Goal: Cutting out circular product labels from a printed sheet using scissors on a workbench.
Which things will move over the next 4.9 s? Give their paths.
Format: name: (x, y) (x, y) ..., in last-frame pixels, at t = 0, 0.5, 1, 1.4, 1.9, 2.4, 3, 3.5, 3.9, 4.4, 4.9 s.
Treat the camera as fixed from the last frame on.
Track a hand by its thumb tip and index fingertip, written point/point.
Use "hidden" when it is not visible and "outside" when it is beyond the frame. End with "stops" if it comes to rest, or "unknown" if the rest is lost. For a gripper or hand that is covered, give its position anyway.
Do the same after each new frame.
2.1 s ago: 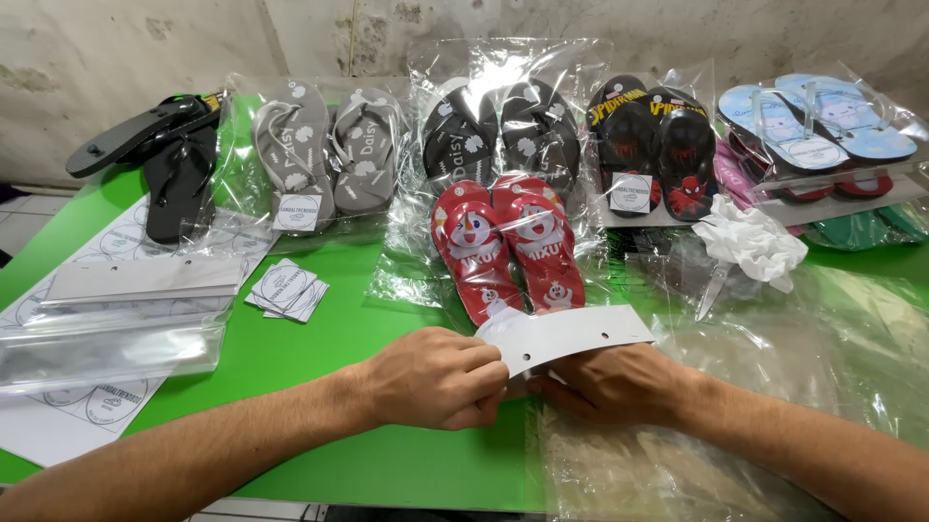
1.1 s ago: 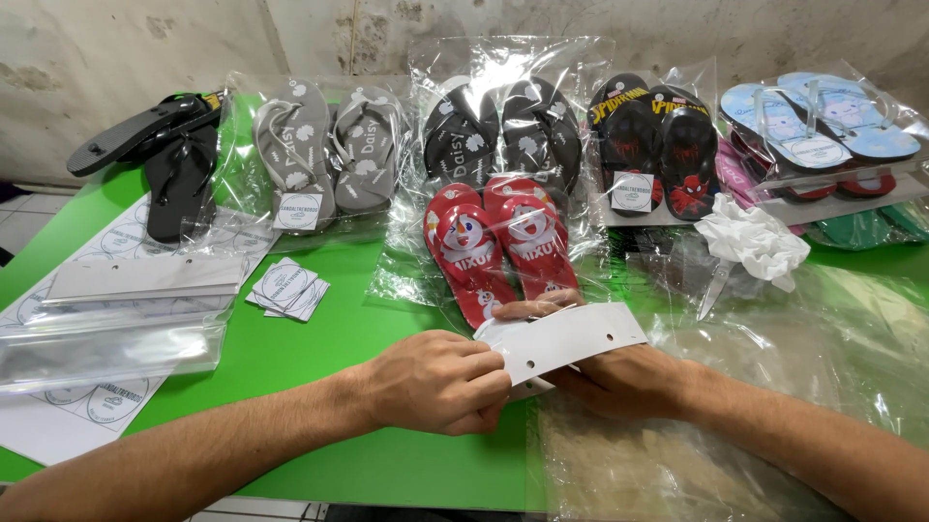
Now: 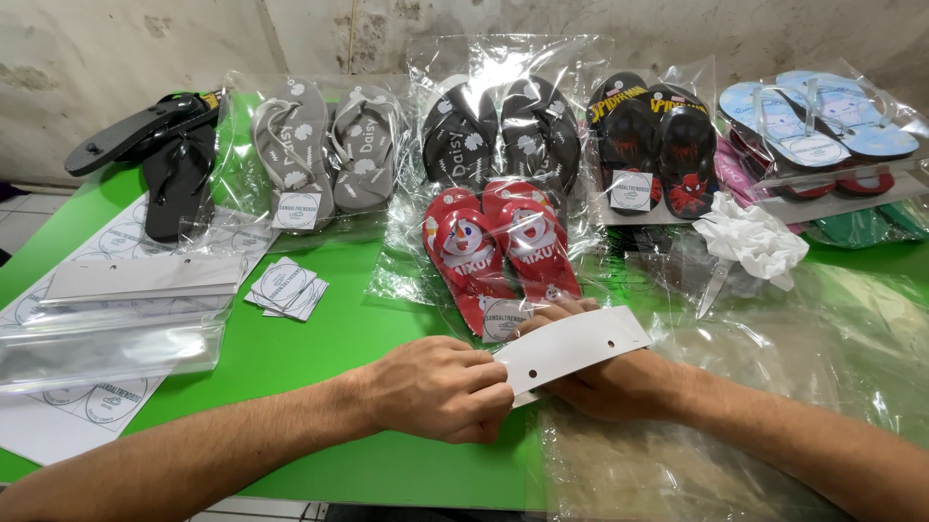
small square paper logo label: (505, 318) (489, 309) (489, 304) (486, 305) (485, 318) (475, 320) (477, 320) (474, 322) stops
left hand: (510, 401)/(484, 399) (509, 403)/(487, 401) (515, 415)/(488, 403) (513, 414)/(487, 402) (499, 398)/(474, 396) (468, 421)/(457, 396) (469, 377)/(446, 358) (436, 267)/(399, 272) (417, 269)/(412, 249) (417, 270)/(409, 245) (403, 254)/(395, 230)
right hand: (531, 364)/(519, 352) (531, 370)/(505, 321) (531, 372)/(501, 317) (532, 377)/(498, 323) (530, 410)/(498, 367) (592, 384)/(580, 392) (559, 296)/(571, 280) (584, 263)/(578, 257) (581, 270)/(581, 251) (578, 270)/(577, 252) (584, 263)/(582, 254)

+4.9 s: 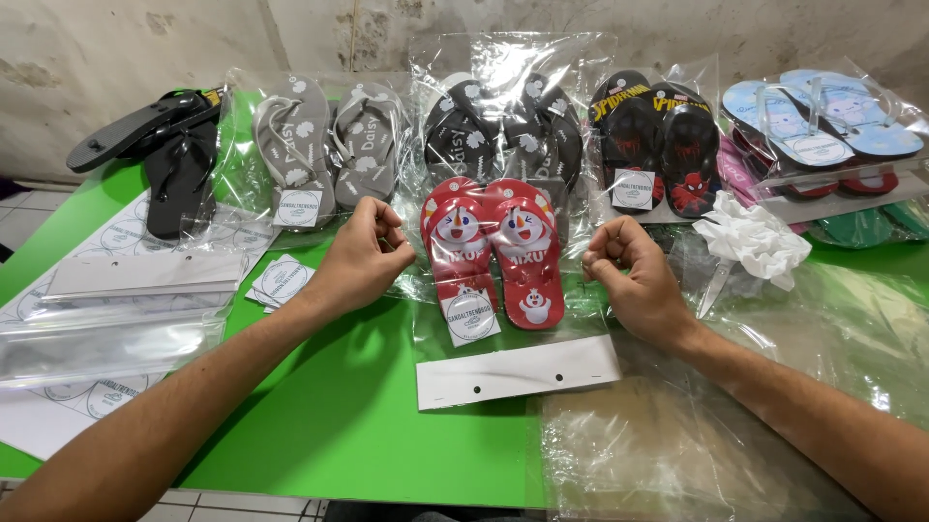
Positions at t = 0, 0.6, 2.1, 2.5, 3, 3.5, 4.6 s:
red cartoon flip-flops in clear bag with header card: (493, 264) (489, 270) (520, 237) (539, 264) (543, 264) (537, 284) (525, 281)
small square paper logo label: (469, 316) (459, 330) (491, 263) hidden hidden hidden hidden
left hand: (405, 250)/(397, 226) (419, 285)/(402, 253) (420, 238)/(423, 225) (425, 241)/(418, 235) (438, 264)/(417, 244) (440, 270)/(425, 244) (428, 256)/(420, 255)
right hand: (586, 260)/(584, 251) (569, 282)/(571, 264) (614, 248)/(622, 242) (667, 264)/(661, 268) (647, 266)/(636, 254) (650, 317)/(648, 270) (618, 313)/(634, 289)

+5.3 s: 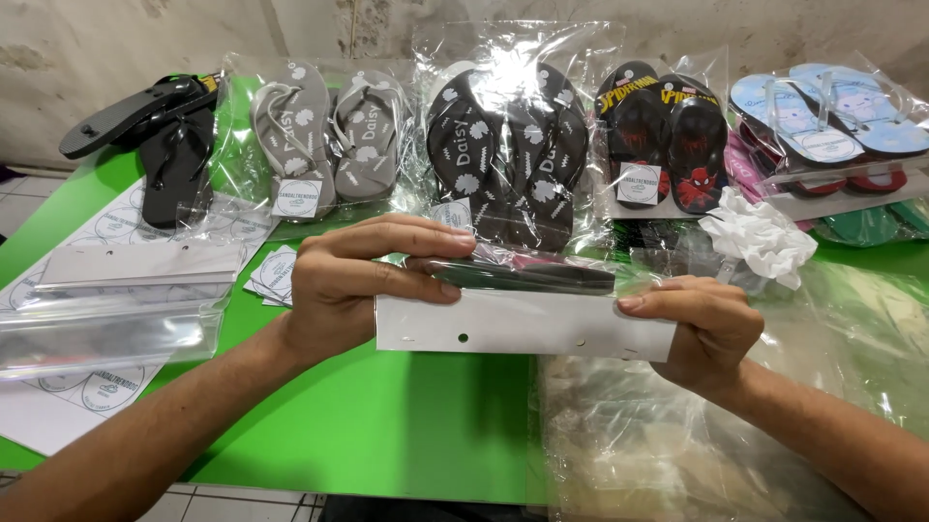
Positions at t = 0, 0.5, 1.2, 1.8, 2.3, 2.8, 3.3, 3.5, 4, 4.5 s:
red cartoon flip-flops in clear bag with header card: (520, 284) (526, 268) (519, 256) (526, 283) (526, 262) (519, 247) (505, 240) (504, 240) (501, 225) (503, 208)
small square paper logo label: hidden hidden hidden (490, 276) (489, 259) (484, 261) (487, 308) (488, 308) (495, 304) (512, 294)
left hand: (436, 265)/(456, 294) (386, 313)/(457, 272) (444, 267)/(399, 193) (456, 295)/(465, 285) (453, 265)/(406, 179) (411, 197)/(479, 258) (464, 264)/(464, 237) (466, 269)/(467, 240) (472, 274)/(469, 233) (475, 269)/(472, 215)
right hand: (614, 356)/(632, 305) (677, 316)/(625, 287) (604, 286)/(647, 213) (598, 300)/(592, 266) (601, 319)/(614, 277) (612, 295)/(602, 265) (610, 280)/(591, 239) (578, 280)/(592, 230) (581, 269)/(610, 200) (596, 252)/(591, 231)

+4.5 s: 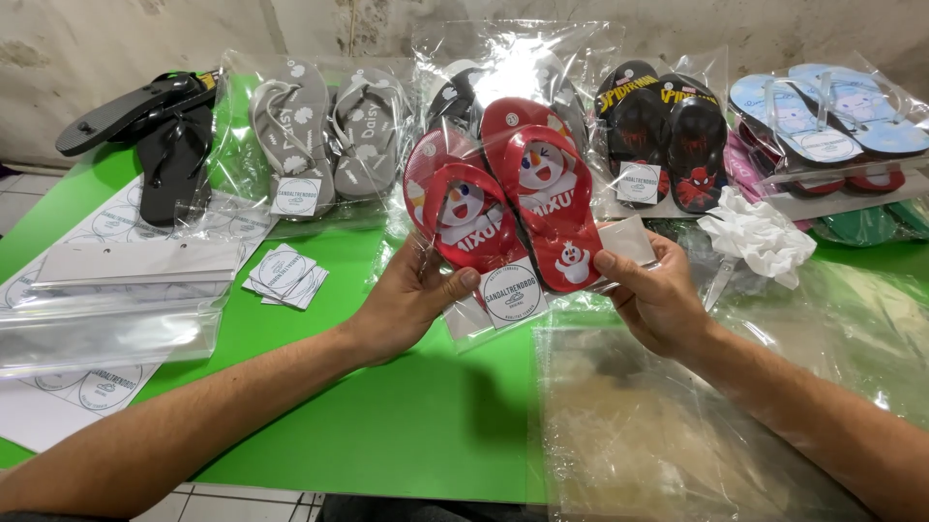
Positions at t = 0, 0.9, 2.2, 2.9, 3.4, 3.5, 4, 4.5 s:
red cartoon flip-flops in clear bag with header card: (504, 207) (712, 79) (842, 99) (833, 98) (846, 99) stops
small square paper logo label: (512, 293) (712, 150) (846, 141) (840, 140) (854, 145) stops
left hand: (475, 268)/(472, 214) (506, 466)/(569, 410) (502, 442)/(546, 389) (501, 439)/(538, 390) (504, 440)/(540, 392) (502, 439)/(537, 389) (290, 324)/(292, 327) (167, 369)/(191, 332)
right hand: (597, 252)/(591, 230) (805, 103)/(814, 115) (860, 138)/(858, 141) (828, 140)/(855, 120) (687, 217)/(680, 214) (683, 227)/(673, 219) (685, 232)/(675, 220) (807, 119)/(782, 142)

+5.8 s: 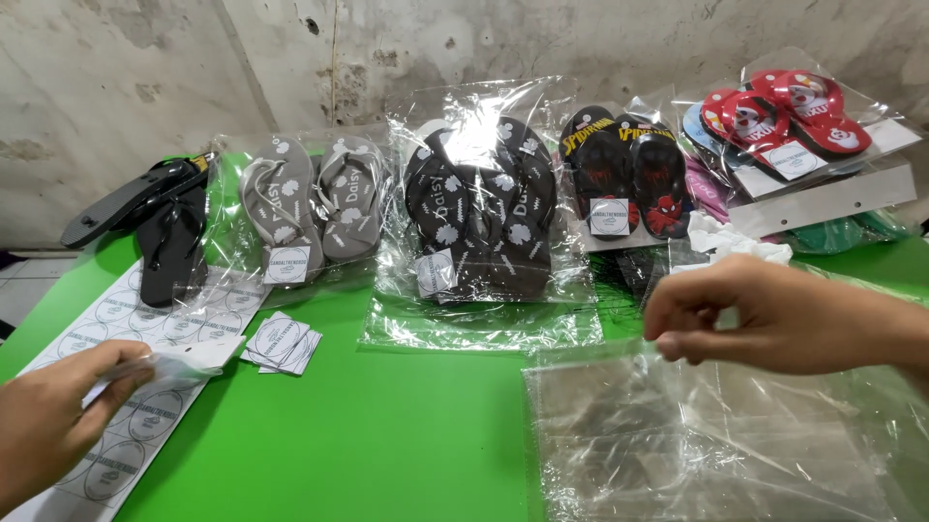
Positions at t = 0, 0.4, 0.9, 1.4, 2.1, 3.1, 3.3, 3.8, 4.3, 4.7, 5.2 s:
stack of clear bags with white header cards: (167, 362) (131, 337) (385, 295) (410, 269) (803, 188) (847, 269) (841, 266) hidden hidden hidden hidden
left hand: (144, 381)/(148, 362) (77, 272)/(98, 283) (311, 235)/(338, 267) (368, 236)/(377, 213) (417, 352)/(420, 300) (404, 358)/(413, 319) (400, 355)/(408, 317) (369, 331)/(375, 301) (133, 224)/(131, 219) (120, 248)/(94, 216) (126, 235)/(95, 226)
right hand: (664, 352)/(659, 356) (546, 370)/(540, 358) (421, 367)/(401, 360) (391, 318)/(407, 339) (840, 203)/(865, 197) (919, 296)/(866, 261) (886, 288)/(858, 229) (761, 288)/(746, 236) (793, 274)/(745, 246) (767, 276)/(745, 247) (777, 274)/(744, 247)

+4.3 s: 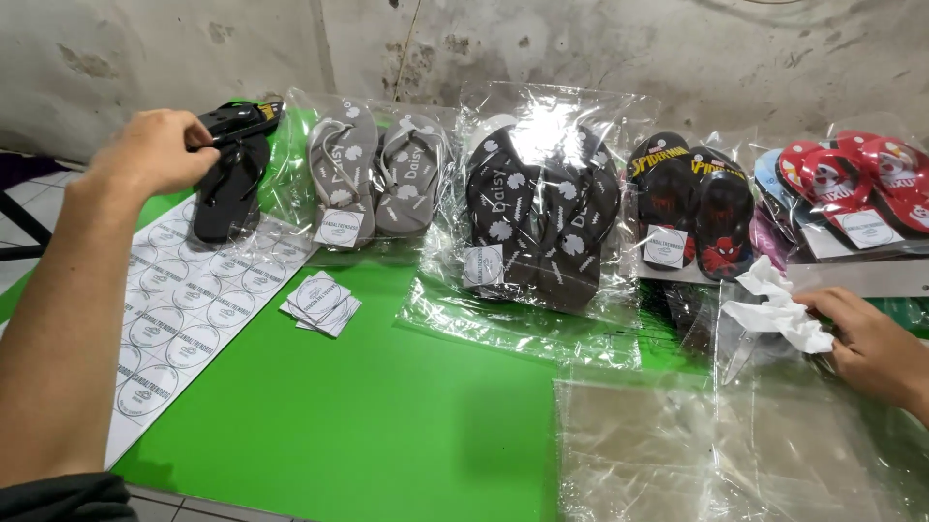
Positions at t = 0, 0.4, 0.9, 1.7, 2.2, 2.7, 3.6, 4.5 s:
black and Spider-Man flip-flops stacked together: (221, 128) (207, 132) (212, 126) (204, 118) (250, 85) (355, 146) (362, 168) (362, 168)
left hand: (210, 153)/(207, 148) (183, 175)/(164, 139) (193, 163)/(165, 149) (207, 151)/(155, 151) (249, 128)/(198, 117) (371, 192)/(308, 164) (199, 184)/(182, 197) (158, 224)/(140, 217)
right hand: (842, 337)/(795, 300) (812, 335)/(795, 301) (823, 335)/(793, 301) (822, 333)/(795, 300) (815, 334)/(791, 300) (819, 332)/(790, 299) (810, 332)/(789, 296) (842, 329)/(800, 289)

